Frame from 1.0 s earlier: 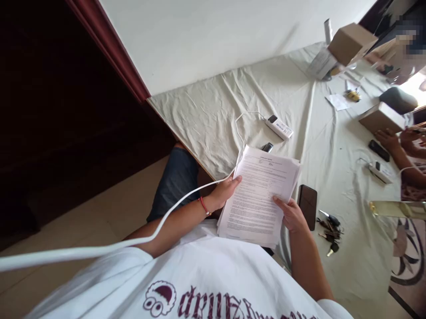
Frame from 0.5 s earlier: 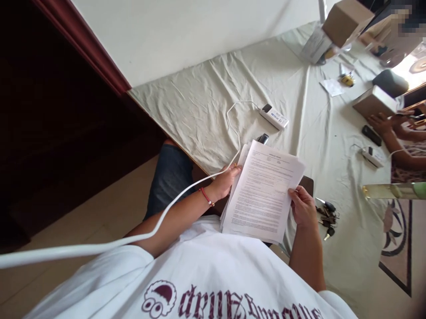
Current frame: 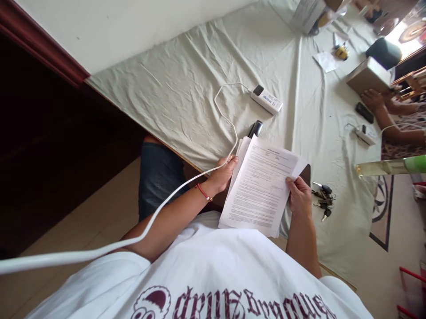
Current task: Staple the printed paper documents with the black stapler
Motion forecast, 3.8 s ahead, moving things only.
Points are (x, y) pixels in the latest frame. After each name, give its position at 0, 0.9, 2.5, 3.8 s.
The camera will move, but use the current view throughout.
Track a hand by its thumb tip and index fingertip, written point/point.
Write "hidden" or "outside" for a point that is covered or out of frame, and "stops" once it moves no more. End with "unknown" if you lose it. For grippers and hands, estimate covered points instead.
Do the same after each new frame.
stack of printed paper documents: (262, 186) (258, 185) (256, 192) (253, 192)
left hand: (243, 156)/(240, 162) (247, 161)/(244, 149) unknown
right hand: (287, 178)/(287, 174) (284, 164)/(288, 159) (256, 146)/(244, 138) (256, 146)/(256, 153)

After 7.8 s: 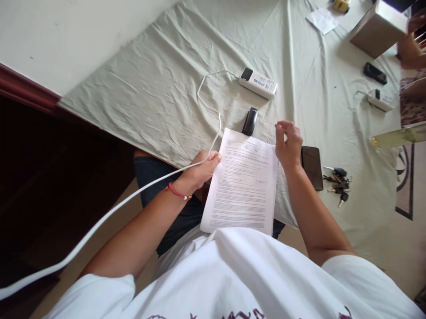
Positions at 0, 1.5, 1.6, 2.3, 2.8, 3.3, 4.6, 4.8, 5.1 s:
stack of printed paper documents: (242, 183) (243, 170) (243, 171) (255, 172) (257, 166) (256, 168) (256, 171) (255, 171) (254, 174)
right hand: (279, 125)/(274, 122) (278, 146)/(274, 141) (275, 148)/(271, 142) (279, 143)/(279, 138) (291, 141)/(292, 135) (289, 141)/(288, 136) (294, 139)/(295, 134) (292, 140)/(294, 135) (288, 140)/(289, 135)

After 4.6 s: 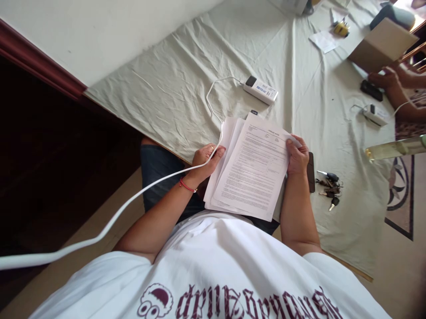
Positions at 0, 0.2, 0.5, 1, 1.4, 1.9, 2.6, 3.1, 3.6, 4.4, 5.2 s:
stack of printed paper documents: (252, 167) (251, 166) (249, 170) (245, 170) (245, 170) (244, 172) (243, 171) (241, 173) (242, 179) (235, 184) (234, 183)
left hand: (224, 149)/(225, 153) (226, 150)/(226, 155) (226, 153)/(220, 158) (222, 150)/(214, 143) (221, 150)/(216, 143) (222, 149)/(221, 147) (221, 149)/(222, 150) (229, 153)/(227, 151) (234, 149)/(241, 153) (227, 139)/(238, 150) unknown
right hand: (288, 140)/(290, 137) (286, 141)/(289, 137) (283, 140)/(284, 136) (283, 141)/(284, 139) (281, 141)/(282, 139) (279, 141)/(280, 139) (280, 139)/(280, 139) (276, 139)/(275, 139) (270, 141)/(264, 141) (241, 136)/(237, 127) (230, 135)/(226, 126)

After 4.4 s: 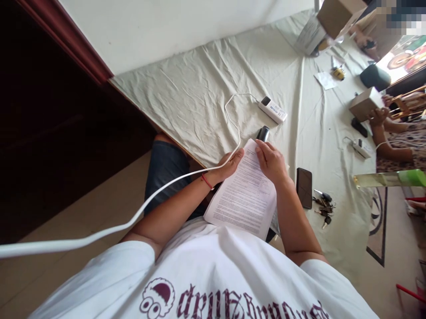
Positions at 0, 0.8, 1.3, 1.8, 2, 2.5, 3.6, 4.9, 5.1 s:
stack of printed paper documents: (245, 191) (244, 191) (243, 190) (243, 190) (244, 191) (248, 191) (254, 187) stops
right hand: (258, 148)/(253, 139) (248, 146)/(243, 137) (254, 144)/(248, 135) (251, 146)/(246, 137) (263, 149)/(258, 150) (267, 152)/(265, 157) (250, 116)/(252, 111) (249, 117)/(250, 119) (257, 110)/(257, 114)

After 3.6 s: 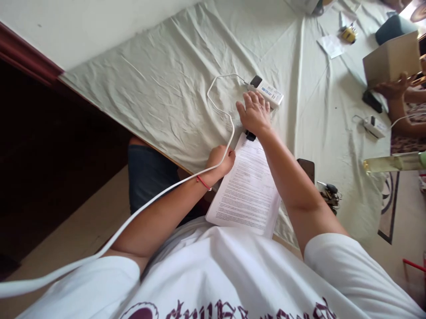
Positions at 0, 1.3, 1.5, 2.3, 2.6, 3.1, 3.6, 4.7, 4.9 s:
stack of printed paper documents: (246, 188) (247, 188) (247, 189) (254, 173) (256, 172) (253, 173) (257, 167) (257, 167) (260, 165)
black stapler: (252, 132) (251, 133) (253, 129) (277, 113) stops
left hand: (232, 153)/(229, 161) (235, 155)/(235, 162) (235, 156)/(235, 160) (228, 149)/(226, 156) (231, 148)/(230, 154) (235, 152)/(231, 149) (230, 149)/(229, 150) (223, 146)/(225, 148) (225, 147)/(228, 147)
right hand: (237, 103)/(240, 96) (236, 104)/(239, 106) (245, 95)/(246, 100) (280, 156)/(277, 149) (280, 156)/(277, 152) (281, 157)/(283, 148) (289, 153)/(288, 149) (293, 153)/(293, 149) (299, 154)/(299, 152)

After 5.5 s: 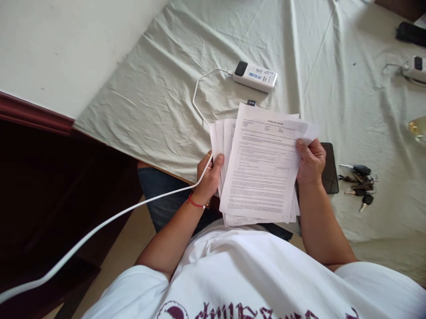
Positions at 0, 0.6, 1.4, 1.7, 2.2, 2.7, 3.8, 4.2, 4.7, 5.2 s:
stack of printed paper documents: (260, 165) (260, 170) (260, 170) (260, 170) (260, 170) (260, 172) (258, 172) (259, 172) (256, 175) (255, 175)
right hand: (301, 141)/(302, 137) (296, 143)/(299, 139) (296, 142)/(299, 140) (298, 141)/(298, 140) (298, 141)/(300, 140) (300, 140)/(303, 140) (294, 140)/(296, 140) (298, 139)/(301, 140) (288, 145)/(291, 141) (287, 143)/(295, 134)

